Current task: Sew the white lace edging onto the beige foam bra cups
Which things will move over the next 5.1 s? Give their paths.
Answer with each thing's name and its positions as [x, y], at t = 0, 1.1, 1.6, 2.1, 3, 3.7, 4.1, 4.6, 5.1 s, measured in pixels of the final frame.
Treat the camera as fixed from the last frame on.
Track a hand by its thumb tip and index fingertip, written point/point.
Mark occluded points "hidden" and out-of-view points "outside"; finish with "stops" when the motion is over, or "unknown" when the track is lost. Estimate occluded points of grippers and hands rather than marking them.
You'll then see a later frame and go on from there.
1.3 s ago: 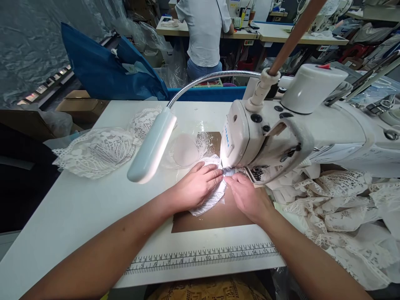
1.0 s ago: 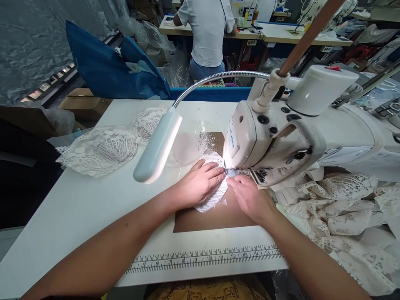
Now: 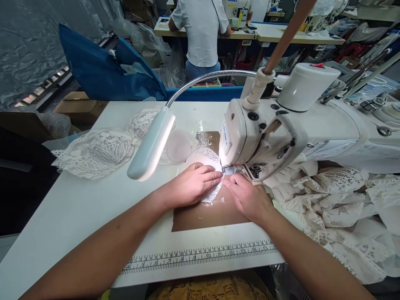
left hand: [212, 188]/[222, 184] [215, 182]/[211, 186] [215, 183]/[211, 188] [215, 187]/[224, 181] [214, 192]/[223, 186] [212, 193]/[223, 192] [213, 195]/[223, 196] [215, 193]/[223, 191] [215, 187]/[223, 179]
right hand: [236, 189]/[222, 182] [238, 190]/[222, 179] [239, 188]/[223, 177] [241, 191]/[224, 182] [239, 194]/[224, 189] [240, 194]/[226, 194] [240, 195]/[226, 194] [237, 197]/[223, 196] [239, 198]/[225, 195]

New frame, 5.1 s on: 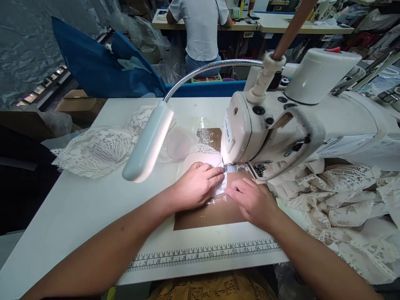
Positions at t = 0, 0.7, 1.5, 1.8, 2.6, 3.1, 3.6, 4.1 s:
beige foam bra cup with white lace: [206, 169] [201, 162] [203, 179] [201, 179] [202, 172] [198, 166] [196, 161] [190, 169]
left hand: [217, 185]/[225, 177] [214, 179]/[226, 175] [216, 190]/[213, 180] [221, 192]/[220, 187] [221, 188]/[225, 180] [210, 181]/[221, 171] [214, 177]/[218, 164] [200, 184]/[209, 183]
right hand: [241, 196]/[227, 193] [244, 185]/[226, 173] [244, 184]/[229, 175] [239, 192]/[229, 188] [237, 194]/[229, 192] [237, 188]/[224, 180] [240, 185]/[226, 178] [276, 226]/[267, 221]

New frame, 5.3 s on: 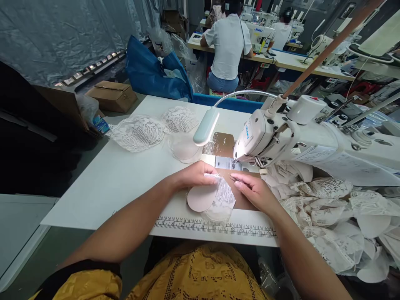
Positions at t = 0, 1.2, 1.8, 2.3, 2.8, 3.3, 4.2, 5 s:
beige foam bra cup with white lace: [211, 199] [218, 208] [217, 210] [217, 213] [223, 208] [214, 214] [218, 213] [246, 221]
beige foam bra cup with white lace: [184, 148] [184, 148] [184, 148] [184, 148] [184, 148] [184, 148] [198, 159] [204, 189]
black thread snips: hidden [232, 185] [232, 187] [229, 188] [241, 184] [241, 187] [239, 192] [227, 180]
left hand: [220, 183]/[216, 184] [229, 188]/[211, 189] [229, 190]/[214, 191] unknown
right hand: [236, 183]/[230, 176] [227, 188]/[225, 186] [227, 188]/[225, 187] [224, 190]/[222, 180] [235, 189]/[236, 191] [235, 188]/[229, 185] [228, 194]/[225, 182] [217, 184]/[216, 173]

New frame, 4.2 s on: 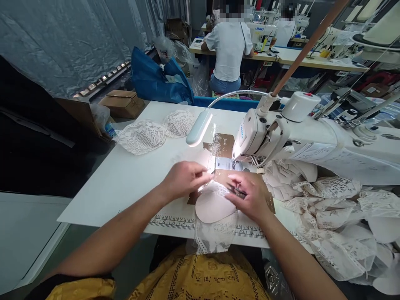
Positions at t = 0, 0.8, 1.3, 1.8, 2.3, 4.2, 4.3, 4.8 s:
beige foam bra cup with white lace: [216, 212] [245, 221] [245, 221] [245, 221] [245, 218] [192, 166] [179, 127] [179, 122]
beige foam bra cup with white lace: [199, 160] [199, 189] [206, 193] [201, 197] [202, 194] [132, 138] [132, 136] [142, 133]
black thread snips: [238, 192] [225, 179] [227, 175] [225, 180] [224, 173] [204, 165] hidden hidden
left hand: [213, 175]/[208, 178] [213, 173]/[212, 174] [213, 179]/[210, 179] [212, 183]/[210, 182] [216, 179]/[218, 183] [139, 131]/[148, 132] [117, 109]/[129, 103] [164, 150]/[165, 137]
right hand: [227, 194]/[224, 182] [215, 184]/[215, 173] [217, 178]/[220, 176] [215, 182]/[219, 186] [225, 175]/[220, 174] [197, 165]/[191, 158] [183, 144]/[175, 132] [204, 178]/[196, 177]

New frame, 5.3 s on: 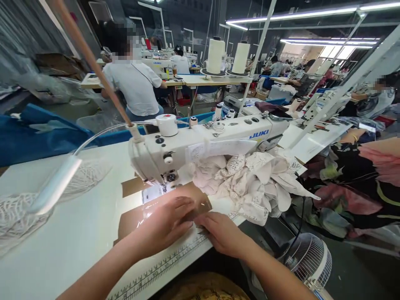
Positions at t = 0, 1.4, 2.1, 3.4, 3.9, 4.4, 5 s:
black thread snips: hidden hidden hidden [221, 221] [221, 219] [215, 211] [213, 211]
lace-covered beige bra cup: hidden hidden hidden hidden hidden [171, 256] [154, 277]
left hand: [189, 222]/[199, 208] [259, 220]/[265, 211] [247, 197]/[248, 190] [211, 180]/[216, 158] [217, 173]/[219, 168] [169, 232]/[168, 236] [102, 235]/[115, 241]
right hand: [208, 233]/[193, 224] [219, 224]/[212, 218] unknown

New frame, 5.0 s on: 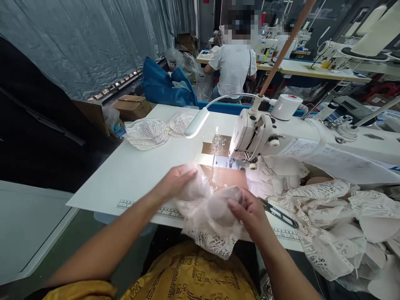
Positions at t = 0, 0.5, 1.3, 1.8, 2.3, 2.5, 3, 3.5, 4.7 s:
black thread snips: [278, 213] [278, 213] [278, 213] [278, 213] [278, 213] [278, 213] [278, 213] [273, 217] [224, 201]
lace-covered beige bra cup: [217, 220] [207, 221] [216, 223] [211, 210] [215, 196] [216, 204] [214, 208] [213, 208] [212, 213]
beige bra cup with lace panel: [193, 188] [162, 174] stops
left hand: [198, 168]/[197, 177] [203, 223]/[218, 203] [216, 223]/[225, 198] [208, 202]/[216, 204] [210, 230]/[208, 224] [190, 232]/[190, 229] [207, 209]/[204, 211] [212, 208]/[213, 211] [212, 213]/[214, 214]
right hand: [231, 200]/[230, 201] [217, 225]/[215, 229] [216, 218]/[221, 200] [228, 205]/[227, 214] [230, 194]/[231, 200] [221, 205]/[225, 209] [241, 213]/[236, 206] [275, 226]/[265, 205] [233, 210]/[224, 198]

